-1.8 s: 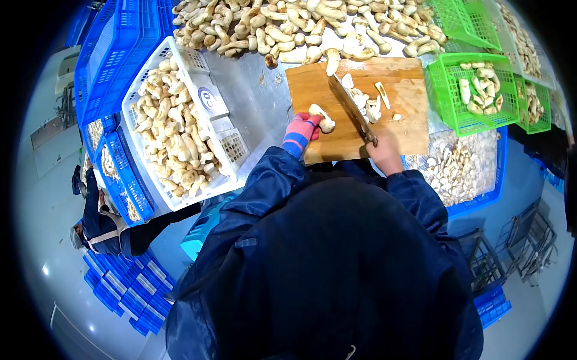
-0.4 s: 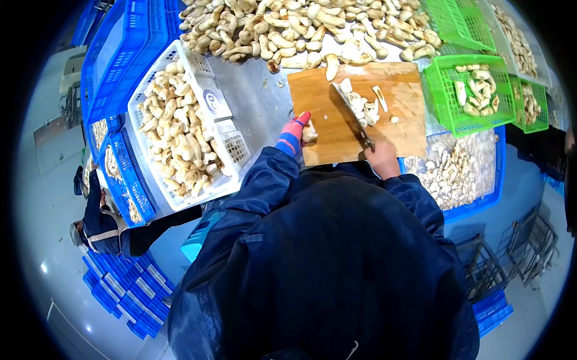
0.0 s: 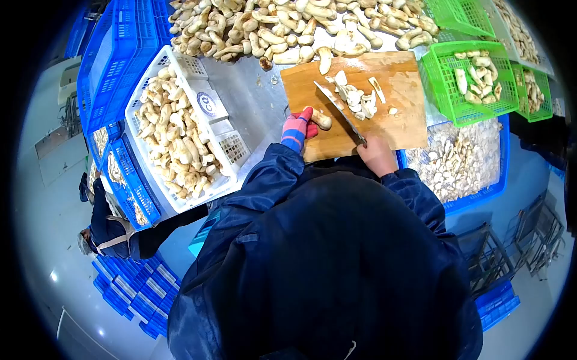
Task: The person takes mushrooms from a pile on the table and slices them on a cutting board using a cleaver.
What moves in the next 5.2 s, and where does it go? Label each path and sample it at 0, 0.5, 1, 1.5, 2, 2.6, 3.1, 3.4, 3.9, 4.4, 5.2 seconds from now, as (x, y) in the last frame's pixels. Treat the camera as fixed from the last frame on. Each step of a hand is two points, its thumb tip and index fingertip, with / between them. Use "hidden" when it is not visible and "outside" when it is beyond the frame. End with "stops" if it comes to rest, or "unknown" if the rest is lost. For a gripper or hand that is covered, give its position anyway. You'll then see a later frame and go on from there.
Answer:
steel cleaver: (338, 111) (325, 140) (327, 137) (328, 136) (333, 127) (340, 125) (340, 125) (348, 115) (347, 119) (342, 126) (345, 109)
cream mushroom with rounded cap: (320, 119) (309, 121) (313, 121) (311, 122) (312, 123) (309, 127) (313, 118) (260, 114) (120, 139) hidden hidden
curved pale mushroom: (325, 59) (325, 59) (325, 59) (325, 59) (325, 59) (325, 59) (325, 59) (325, 59) (325, 59) (325, 59) (308, 108)
left hand: (310, 111)/(308, 115) (307, 129)/(310, 124) (311, 130)/(313, 123) (312, 129)/(317, 127) (307, 125)/(304, 123) (302, 128)/(300, 126) (321, 123)/(304, 119) (253, 117)/(255, 107) (124, 136)/(121, 135) (294, 44)/(286, 35) (297, 109)/(299, 112)
right hand: (362, 145)/(362, 139) (355, 168)/(359, 160) (357, 169)/(364, 164) (362, 169)/(366, 164) (364, 165)/(366, 158) (368, 156)/(367, 147) (367, 158)/(366, 148) (372, 148)/(370, 138) (374, 146)/(372, 136) (372, 152)/(374, 143) (370, 146)/(370, 141)

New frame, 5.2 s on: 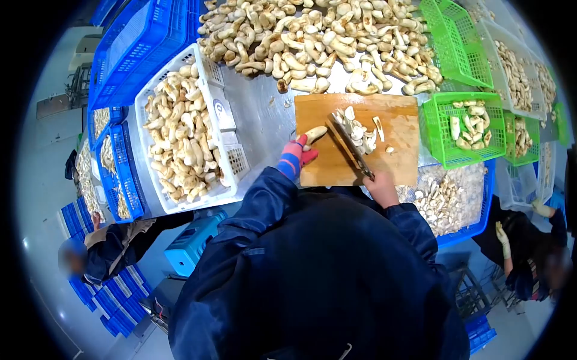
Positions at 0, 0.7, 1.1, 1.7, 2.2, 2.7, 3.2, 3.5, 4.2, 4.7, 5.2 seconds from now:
steel cleaver: (350, 142) (345, 145) (336, 126) (336, 164) (331, 163) (323, 150) (333, 167) (316, 145) (349, 133) (351, 132) (340, 140)
curved pale mushroom: (314, 136) (320, 139) (316, 144) (312, 145) (312, 145) (309, 150) (313, 149) (316, 157) (305, 149) (296, 142) hidden
slender brown-capped mushroom: (284, 84) (284, 84) (284, 84) (284, 84) (284, 84) (284, 84) (284, 84) (284, 84) (300, 106) (312, 125) (324, 144)
left hand: (305, 135)/(305, 139) (318, 147)/(315, 138) (316, 143)/(316, 143) (315, 151)/(314, 149) (317, 158)/(313, 151) (315, 147)/(315, 147) (315, 149)/(315, 146) (316, 150)/(315, 148) (289, 86)/(280, 76) (304, 131)/(309, 129) (325, 154)/(316, 141)
right hand: (368, 178)/(367, 174) (364, 178)/(366, 178) (353, 160)/(356, 160) (365, 196)/(369, 193) (361, 195)/(365, 192) (351, 178)/(354, 177) (363, 201)/(364, 196) (345, 171)/(345, 171) (364, 167)/(364, 160) (364, 166)/(365, 162) (357, 172)/(358, 170)

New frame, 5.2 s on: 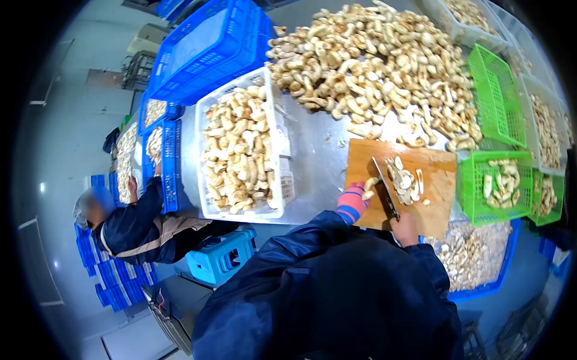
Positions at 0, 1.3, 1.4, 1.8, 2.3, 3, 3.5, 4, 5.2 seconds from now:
steel cleaver: (385, 186) (379, 195) (381, 196) (387, 202) (380, 184) (379, 178) (392, 184) (387, 176) (392, 195)
slender brown-capped mushroom: (370, 187) hidden hidden (365, 176) (365, 182) (364, 180) (372, 176) (361, 169) hidden
left hand: (369, 197)/(363, 184) (363, 185)/(366, 182) (362, 186)/(365, 183) (363, 177)/(372, 176) (373, 185)/(368, 180) (376, 185)/(368, 180) (377, 184)/(369, 176) (364, 180)/(359, 169) (369, 117)/(362, 103)
right hand: (394, 218)/(396, 216) (399, 226)/(400, 222) (400, 229)/(402, 223) (405, 237)/(407, 233) (398, 219)/(401, 216) (399, 209)/(398, 207) (405, 217)/(405, 215) (398, 207)/(401, 205) (403, 225)/(405, 218)

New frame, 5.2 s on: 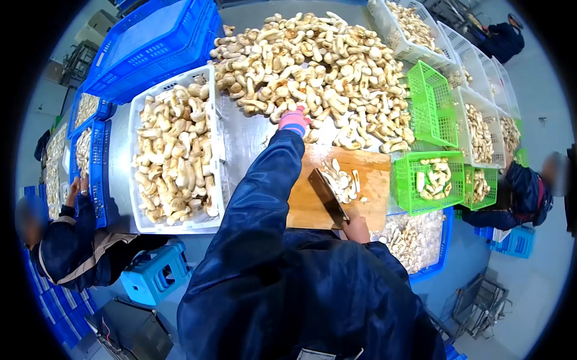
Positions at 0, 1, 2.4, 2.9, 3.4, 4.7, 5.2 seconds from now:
steel cleaver: (331, 193) (315, 191) (321, 206) (312, 187) (335, 186) (321, 189) (331, 182)
small beige mushroom: hidden (301, 187) (300, 183) (305, 187) hidden (290, 196) (271, 187)
large thick white mushroom: (302, 133) (302, 133) (302, 133) (302, 133) (302, 133) (302, 185) (283, 175)
left hand: (307, 121)/(301, 107) (298, 189)/(290, 183) (301, 189)/(302, 182) (310, 191)/(302, 186) (301, 152)/(297, 143) (300, 182)/(293, 170) (283, 169)/(276, 157)
right hand: (345, 221)/(345, 214) (328, 221)/(332, 220) (339, 237)/(342, 233) (332, 213)/(332, 213) (346, 215)/(346, 213) (334, 217)/(334, 216) (344, 212)/(344, 206)

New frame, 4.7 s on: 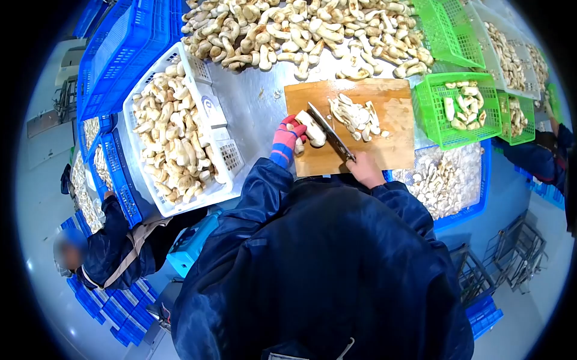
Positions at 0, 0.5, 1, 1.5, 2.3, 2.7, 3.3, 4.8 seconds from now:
steel cleaver: (329, 130) (340, 120) (338, 125) (335, 126) (333, 128) (321, 117) (323, 126) (323, 134)
small beige mushroom: (298, 144) (268, 140) hidden hidden hidden hidden hidden hidden
large thick white mushroom: (310, 129) (281, 124) (135, 126) (148, 104) stops
left hand: (305, 127)/(296, 116) (274, 119)/(267, 107) (124, 130)/(121, 128) (237, 51)/(233, 42) (308, 135)/(306, 122) (314, 133)/(306, 125) (319, 132)/(310, 125) (313, 134)/(308, 130)
right hand: (349, 160)/(350, 158) (360, 153)/(360, 146) (360, 155)/(360, 143) (358, 156)/(359, 144) (357, 159)/(358, 156) (344, 148)/(346, 147) (345, 155)/(348, 154) (349, 164)/(352, 161)

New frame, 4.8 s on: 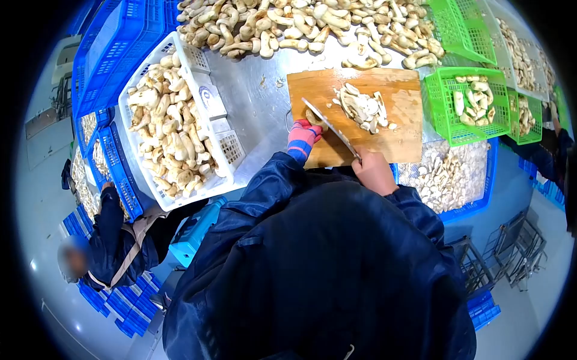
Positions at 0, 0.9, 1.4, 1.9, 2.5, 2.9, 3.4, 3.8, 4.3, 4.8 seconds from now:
steel cleaver: (329, 127) (332, 136) (334, 107) (350, 109) (337, 110) (332, 116) (323, 103) (348, 104) stops
short tan mushroom: (316, 120) (313, 122) (316, 122) (312, 128) (307, 136) (320, 143) (319, 142) (280, 153) hidden hidden
slim cream mushroom: (265, 45) (265, 45) (265, 45) (264, 43) (310, 102) (317, 111) (318, 112) (275, 120) hidden hidden
round-capped mushroom with brown stem: hidden hidden (251, 65) (251, 65) (251, 65) (251, 65) (251, 65) (251, 65) (251, 65) (262, 68)
left hand: (318, 125)/(312, 121) (317, 125)/(312, 121) (314, 124)/(312, 123) (278, 57)/(264, 54) (318, 114)/(309, 103) (325, 121)/(316, 117) (324, 123)/(317, 118) (276, 126)/(287, 113) (150, 104)/(138, 102) (274, 81)/(271, 74)
right hand: (356, 159)/(358, 156) (360, 168)/(362, 162) (354, 139)/(355, 136) (367, 143)/(366, 136) (356, 145)/(357, 143) (354, 151)/(355, 150) (345, 138)/(347, 141) (362, 138)/(366, 137) stops

